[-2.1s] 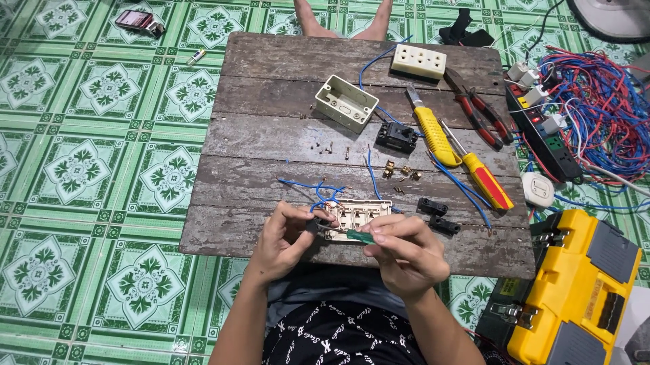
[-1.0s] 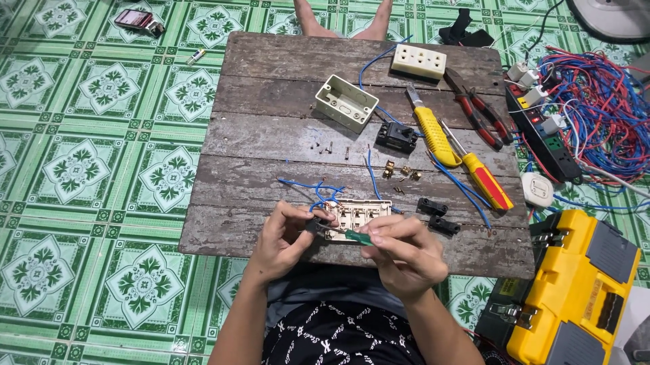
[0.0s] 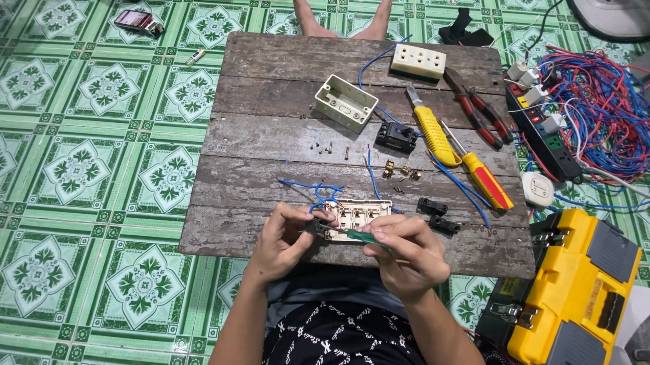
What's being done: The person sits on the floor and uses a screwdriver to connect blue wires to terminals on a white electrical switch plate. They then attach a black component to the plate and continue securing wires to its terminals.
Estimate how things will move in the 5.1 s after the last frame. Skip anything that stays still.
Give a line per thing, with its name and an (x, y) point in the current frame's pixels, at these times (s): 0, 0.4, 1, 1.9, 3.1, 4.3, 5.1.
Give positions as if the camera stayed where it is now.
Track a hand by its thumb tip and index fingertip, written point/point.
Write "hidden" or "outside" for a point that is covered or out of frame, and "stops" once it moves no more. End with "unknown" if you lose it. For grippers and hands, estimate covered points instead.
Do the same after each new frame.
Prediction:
right hand: (362, 240)/(372, 235) (360, 240)/(371, 234) (357, 245)/(365, 236) (358, 254)/(365, 250) (365, 241)/(365, 242) (364, 238)/(368, 234) (380, 232)/(372, 231)

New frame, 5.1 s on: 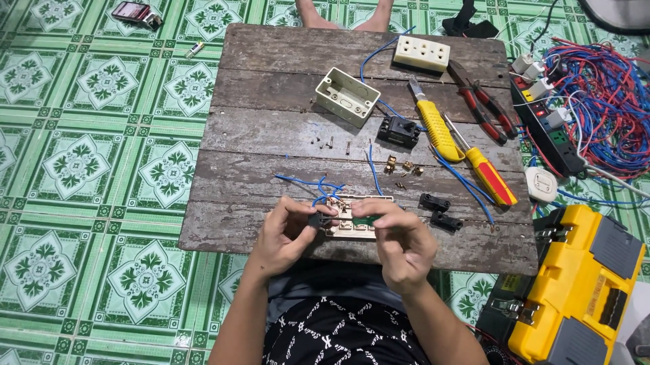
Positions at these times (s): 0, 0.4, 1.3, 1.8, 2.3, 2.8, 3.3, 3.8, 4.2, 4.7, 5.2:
small green screwdriver: (362, 220) (360, 226) hidden hidden hidden hidden hidden (378, 201) (371, 209) (375, 217) (377, 226)
black switch module: (318, 220) (318, 221) (323, 229) (322, 230) (325, 228) (315, 212) (314, 210) (310, 214) (307, 207) (313, 206) (308, 216)
short curved blue wire: (329, 192) (329, 191) (340, 196) (341, 199) (388, 178) (374, 149) (366, 137) stops
left hand: (318, 227)/(316, 214) (318, 227)/(316, 216) (323, 236)/(325, 224) (322, 234)/(325, 224) (323, 230)/(324, 222) (313, 219)/(311, 206) (313, 219)/(311, 208) (318, 221)/(310, 207) (313, 214)/(310, 203) (319, 219)/(310, 204) (319, 219)/(310, 204)
right hand: (382, 228)/(373, 227) (367, 229)/(370, 229) (337, 212)/(327, 209) (339, 210)/(331, 210) (396, 176)/(389, 174) (381, 161)/(375, 163) (395, 153)/(370, 122) (371, 203)/(370, 186) (366, 214)/(373, 211) (360, 218)/(366, 217) (354, 220)/(361, 220)

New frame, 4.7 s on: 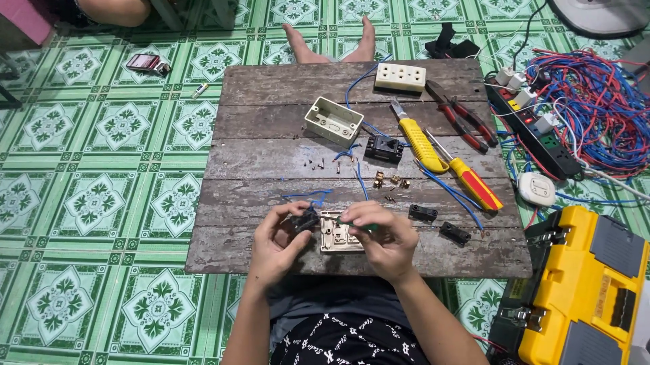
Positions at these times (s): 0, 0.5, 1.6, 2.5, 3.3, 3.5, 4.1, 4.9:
black switch module: (306, 220) (302, 230) (306, 236) (313, 242) stops
long blue wire: (308, 195) (305, 210) stops
left hand: (312, 232)/(303, 219) (313, 232)/(304, 218) (316, 247)/(307, 231) (325, 247)/(319, 235) (327, 245)/(321, 231) (327, 244)/(318, 229) (327, 246)/(324, 233) (322, 247)/(321, 234)
right hand: (347, 227)/(352, 225) (341, 228)/(347, 228) (353, 229)/(357, 227) (374, 230)/(371, 230) (380, 218)/(372, 218) (375, 213)/(367, 211) (366, 223)/(361, 222) (347, 234)/(348, 228)

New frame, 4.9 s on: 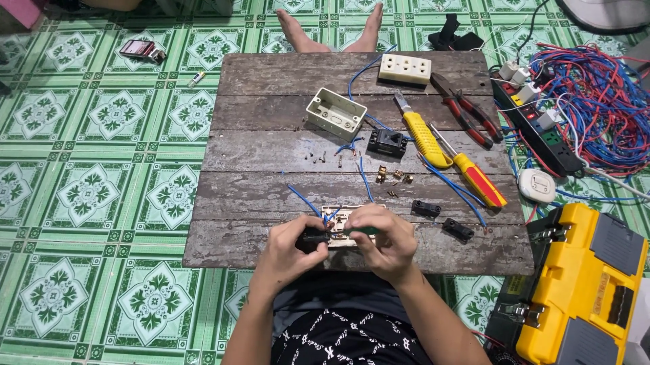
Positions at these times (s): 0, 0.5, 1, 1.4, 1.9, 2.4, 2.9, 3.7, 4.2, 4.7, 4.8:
right hand: (349, 231)/(350, 225) (338, 236)/(340, 224) (339, 237)/(338, 229) (341, 230)/(336, 225) (340, 236)/(344, 226) (350, 230)/(342, 218) (352, 228)/(343, 212) (351, 230)/(345, 224) (346, 230)/(351, 221) (347, 234)/(343, 224) (340, 244)/(343, 224)

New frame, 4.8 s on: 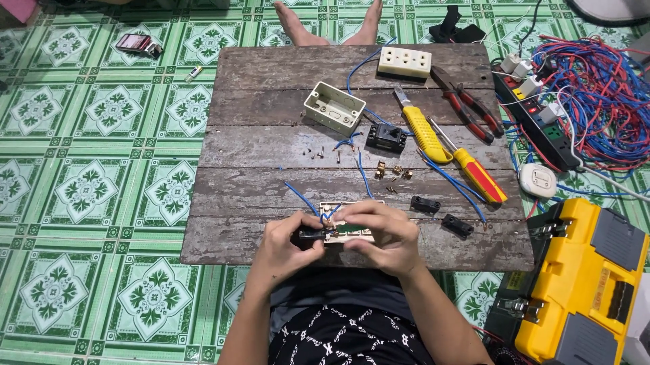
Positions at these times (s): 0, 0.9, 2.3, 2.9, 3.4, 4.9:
small green screwdriver: (350, 228) hidden hidden (408, 89) (409, 100) (390, 108)
black switch module: (311, 234) (308, 238) (308, 220) (346, 136) (347, 131) (347, 137)
long blue wire: (304, 199) (304, 200) (324, 221) stops
short curved blue wire: (347, 141) (347, 141) (343, 140) (368, 138) stops
left hand: (318, 240)/(318, 229) (320, 245)/(318, 234) (317, 231)/(319, 208) (350, 149)/(357, 125) (360, 149)/(362, 124) (357, 148)/(363, 130)
right hand: (338, 241)/(341, 221) (353, 217)/(340, 202) (367, 144)/(340, 109) (402, 84)/(406, 64) (409, 88)/(418, 74) (390, 109)/(380, 93)

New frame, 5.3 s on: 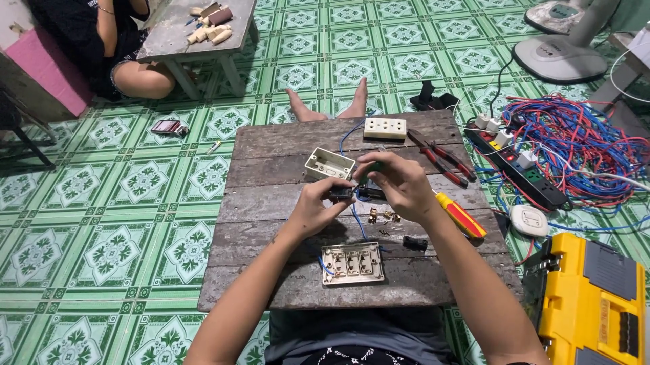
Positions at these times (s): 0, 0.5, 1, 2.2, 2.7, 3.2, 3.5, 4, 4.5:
small green screwdriver: (370, 170) (368, 176) (365, 180) stops
right hand: (368, 172)/(359, 161) (367, 176)/(356, 168) (361, 179)/(353, 178) (350, 183)/(343, 169) (357, 178)/(345, 166) (351, 186)/(346, 179) (350, 183)/(342, 175) (351, 183)/(341, 175) (351, 190)/(340, 186)

